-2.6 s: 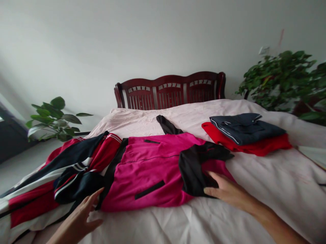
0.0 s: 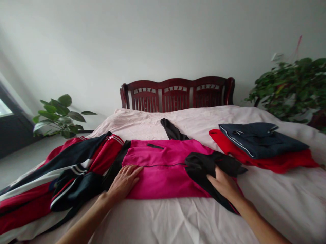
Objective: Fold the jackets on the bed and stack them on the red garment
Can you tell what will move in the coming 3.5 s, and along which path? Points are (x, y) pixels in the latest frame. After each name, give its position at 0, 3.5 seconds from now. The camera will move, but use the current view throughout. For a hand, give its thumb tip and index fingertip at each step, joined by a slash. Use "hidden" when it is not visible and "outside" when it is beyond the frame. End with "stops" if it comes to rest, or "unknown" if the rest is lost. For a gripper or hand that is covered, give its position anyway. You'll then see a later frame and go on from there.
pink and black jacket: (168, 169) (168, 178)
left hand: (139, 177)/(143, 167) (79, 202)/(81, 188)
right hand: (209, 173)/(209, 164) (193, 187)/(188, 181)

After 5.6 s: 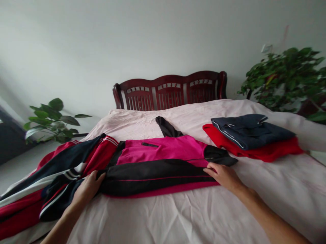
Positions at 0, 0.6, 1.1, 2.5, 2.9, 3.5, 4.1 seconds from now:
pink and black jacket: (163, 167) (161, 166) (164, 180) (164, 180) (165, 178) (164, 174) (162, 174)
left hand: (106, 175)/(103, 176) (107, 172)/(104, 178) (96, 190)/(94, 182) (93, 191)/(98, 182) (110, 175)/(113, 168) (144, 158)/(144, 152) (133, 157)/(130, 152)
right hand: (206, 169)/(209, 171) (213, 177)/(200, 174) (222, 190)/(213, 188) (196, 181)/(191, 176) (194, 181)/(190, 174) (178, 151)/(177, 145) (180, 141)/(181, 141)

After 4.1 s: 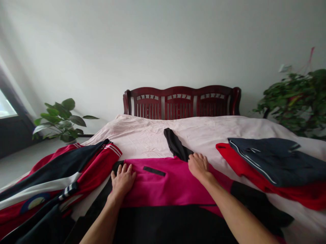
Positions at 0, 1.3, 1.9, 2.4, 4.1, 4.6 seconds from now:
pink and black jacket: (166, 199) (166, 199) (166, 198) (163, 197) (175, 206) (174, 203)
left hand: (134, 172)/(131, 165) (131, 168)/(131, 161) (128, 163)/(130, 162) (128, 162)/(128, 156) (163, 170)/(162, 163) unknown
right hand: (190, 160)/(190, 160) (191, 162)/(194, 155) (200, 155)/(200, 158) (183, 152)/(184, 150) (179, 203)/(171, 200) (203, 170)/(195, 168)

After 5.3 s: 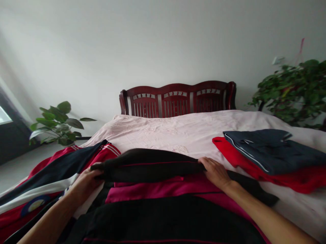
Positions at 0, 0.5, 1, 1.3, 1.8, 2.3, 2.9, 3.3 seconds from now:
right hand: (208, 168)/(199, 165) (213, 176)/(198, 167) (182, 162)/(185, 166) (180, 160)/(180, 163) (204, 157)/(200, 153) (201, 165)/(195, 158) (198, 169)/(189, 168) (195, 165)/(190, 164)

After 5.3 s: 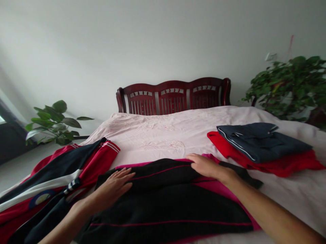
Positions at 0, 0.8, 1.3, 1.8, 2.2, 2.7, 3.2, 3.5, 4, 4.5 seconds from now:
left hand: (129, 186)/(136, 174) (111, 174)/(107, 168) (107, 178)/(103, 181) (109, 182)/(106, 176) (103, 178)/(102, 166) (101, 181)/(100, 162) (101, 178)/(104, 161) (102, 175)/(107, 164) (128, 175)/(131, 165) (127, 187)/(130, 174)
right hand: (192, 165)/(181, 159) (187, 158)/(183, 158) (161, 170)/(155, 173) (160, 181)/(157, 177) (162, 166)/(160, 167) (170, 171)/(167, 171) (169, 149)/(168, 150) (170, 154)/(170, 150) (198, 159)/(193, 154) (170, 194)/(168, 176)

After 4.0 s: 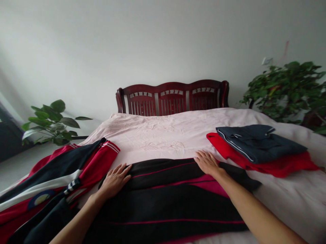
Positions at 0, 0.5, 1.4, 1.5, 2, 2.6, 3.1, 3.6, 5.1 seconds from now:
left hand: (129, 175)/(131, 165) (128, 187)/(131, 174) (127, 192)/(128, 179) (127, 192)/(128, 179) (125, 192)/(128, 181) (164, 161)/(169, 161) (176, 160)/(176, 160) (179, 165)/(181, 166) (132, 167)/(132, 161)
right hand: (198, 159)/(193, 154) (172, 194)/(169, 176) (215, 190)/(211, 180) (216, 189)/(211, 180) (216, 190)/(211, 181) (188, 178)/(182, 181) (187, 181)/(184, 185) (188, 180)/(186, 182) (192, 167)/(192, 158)

